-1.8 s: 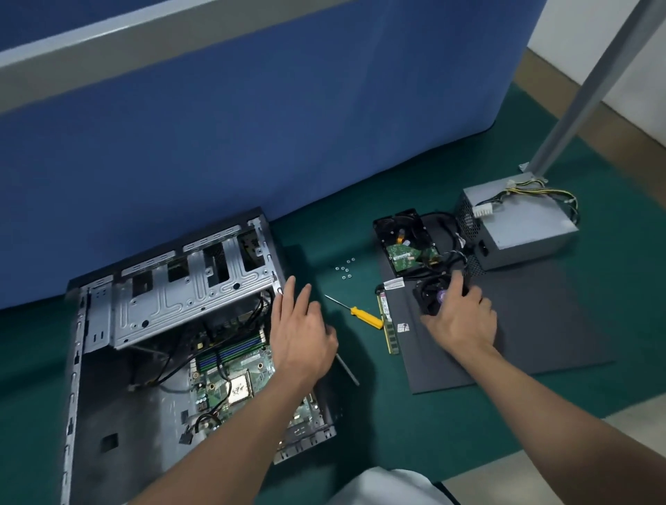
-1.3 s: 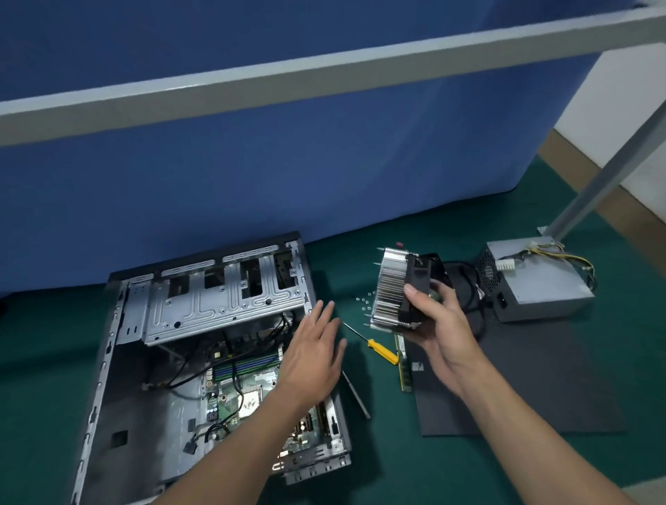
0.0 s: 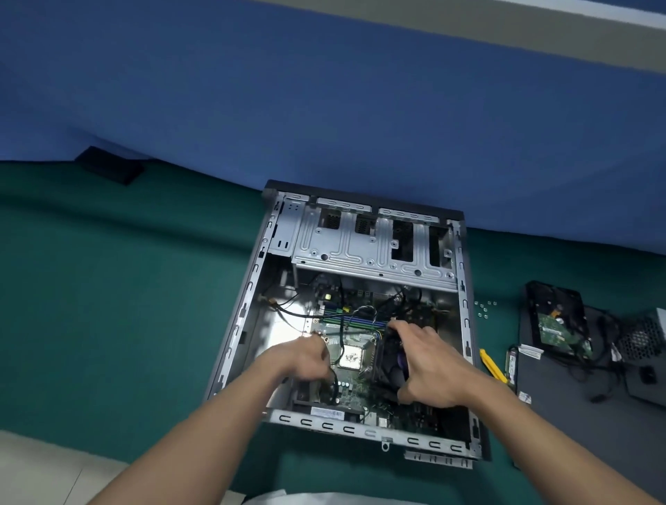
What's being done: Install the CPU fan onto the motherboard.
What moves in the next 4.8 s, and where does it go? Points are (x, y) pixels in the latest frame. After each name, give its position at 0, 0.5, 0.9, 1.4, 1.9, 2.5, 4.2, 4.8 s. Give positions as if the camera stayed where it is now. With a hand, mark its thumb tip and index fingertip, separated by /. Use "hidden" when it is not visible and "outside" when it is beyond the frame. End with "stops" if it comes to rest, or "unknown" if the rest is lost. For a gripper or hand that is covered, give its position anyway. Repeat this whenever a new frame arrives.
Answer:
black CPU fan with heatsink: (392, 363) (374, 364) (365, 360) (344, 353) (345, 353) (335, 346) hidden (355, 356)
black cable with orange connector: (304, 315) (304, 315) (304, 315) (304, 315) (304, 315) (304, 315) (327, 327) (291, 302)
short black cable with black plug: (333, 375) (317, 389) hidden hidden hidden (312, 371) stops
left hand: (332, 372)/(318, 373) (312, 374)/(315, 373) (293, 380)/(306, 342) (299, 386)/(281, 308) (309, 388)/(283, 309) (316, 368)/(293, 323) (445, 306)/(437, 296) (250, 285)/(244, 268)
right hand: (394, 396)/(385, 317) (381, 387)/(370, 317) (372, 386)/(360, 318) (354, 374)/(340, 313) (314, 325)/(338, 313) (321, 319)/(341, 321) unknown

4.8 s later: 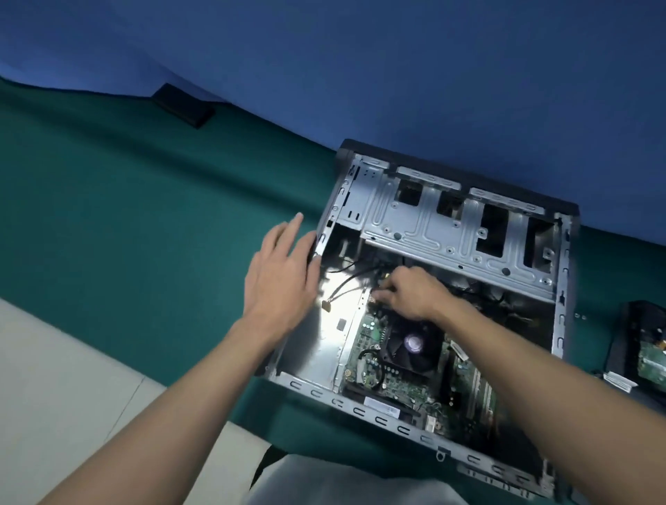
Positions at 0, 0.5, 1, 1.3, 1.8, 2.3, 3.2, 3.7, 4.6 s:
left hand: (316, 255)/(310, 236) (317, 251)/(307, 269) stops
right hand: (369, 295)/(379, 305) (376, 303)/(391, 307) (367, 308)/(368, 307) (368, 307)/(367, 308) (370, 305)/(370, 307) (372, 302)/(381, 310) (370, 309)/(379, 313) (380, 305)/(376, 306) (387, 318)/(406, 321)

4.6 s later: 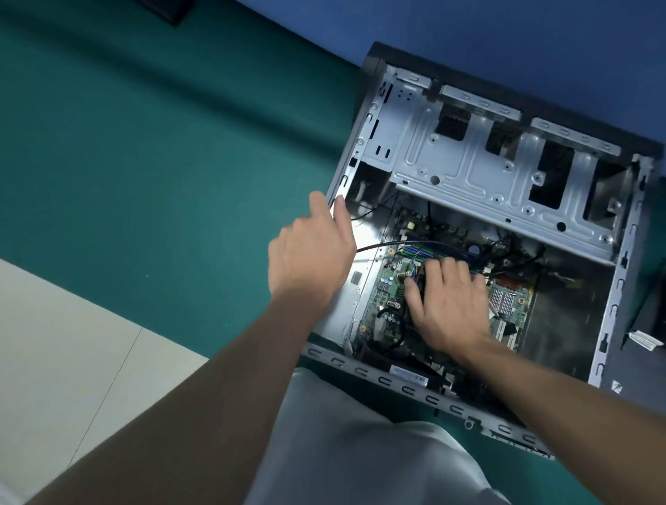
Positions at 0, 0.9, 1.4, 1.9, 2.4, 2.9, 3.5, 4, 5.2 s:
black CPU fan with heatsink: (442, 307) (454, 320) (464, 316) (463, 314) (445, 305) (444, 309) stops
yellow-handled screwdriver: hidden (640, 326) (586, 331) outside (561, 282) (549, 291) (537, 293) (523, 296) hidden
left hand: (337, 200)/(323, 221) (475, 325)/(469, 265) (472, 323)/(469, 262) (487, 345)/(467, 268) (491, 344)/(459, 272) (483, 321)/(450, 284) (483, 322)/(453, 286) (482, 322)/(452, 280) (471, 337)/(457, 281)
right hand: (411, 276)/(430, 278) (655, 337)/(645, 321) (603, 353)/(595, 342) outside (564, 280)/(563, 262) (549, 292)/(552, 279) (540, 296)/(539, 286) (535, 299)/(555, 306) (520, 292)/(523, 298)

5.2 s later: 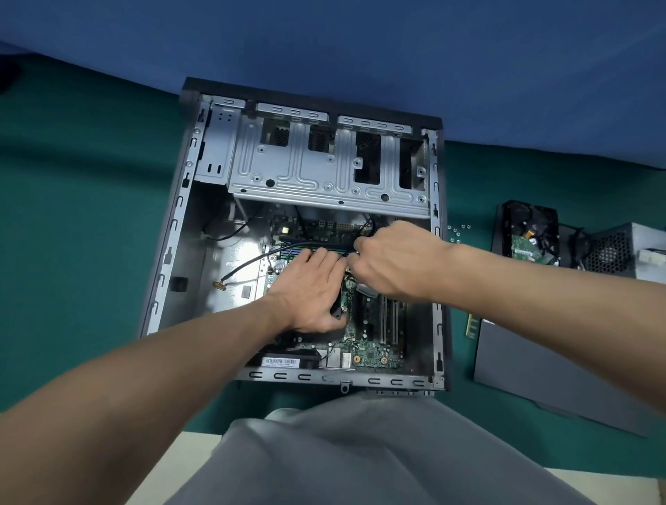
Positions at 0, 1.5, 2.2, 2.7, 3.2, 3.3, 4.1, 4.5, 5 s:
right hand: (354, 259)/(365, 263) (349, 274)/(365, 277) (351, 255)/(353, 257) (347, 272)/(360, 276) (340, 275)/(350, 273) (345, 269)/(350, 268) (358, 252)/(364, 253) (355, 264)/(368, 274) (347, 261)/(369, 266)

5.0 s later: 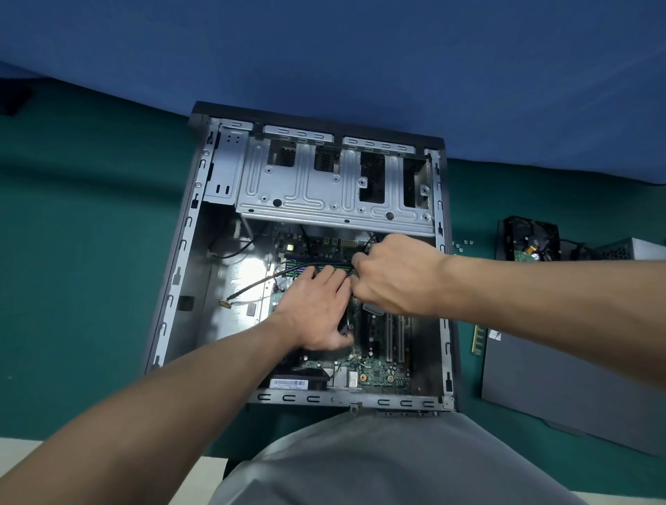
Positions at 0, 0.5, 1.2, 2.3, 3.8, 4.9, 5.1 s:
right hand: (356, 280)/(378, 284) (370, 269)/(375, 269) (371, 275)/(386, 283) (362, 260)/(374, 271) (362, 264)/(375, 267) (357, 272)/(366, 281) (373, 279)/(377, 277)

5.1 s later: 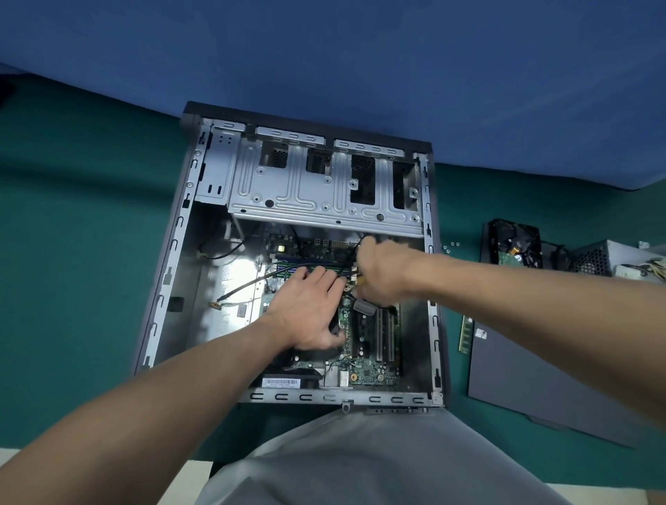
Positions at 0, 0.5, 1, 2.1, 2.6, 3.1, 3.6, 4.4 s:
right hand: (364, 278)/(367, 277) (364, 275)/(365, 280) (362, 280)/(360, 279) (360, 278)/(372, 284) (361, 270)/(369, 281) (371, 265)/(377, 275) (361, 272)/(357, 276) (356, 276)/(345, 265)

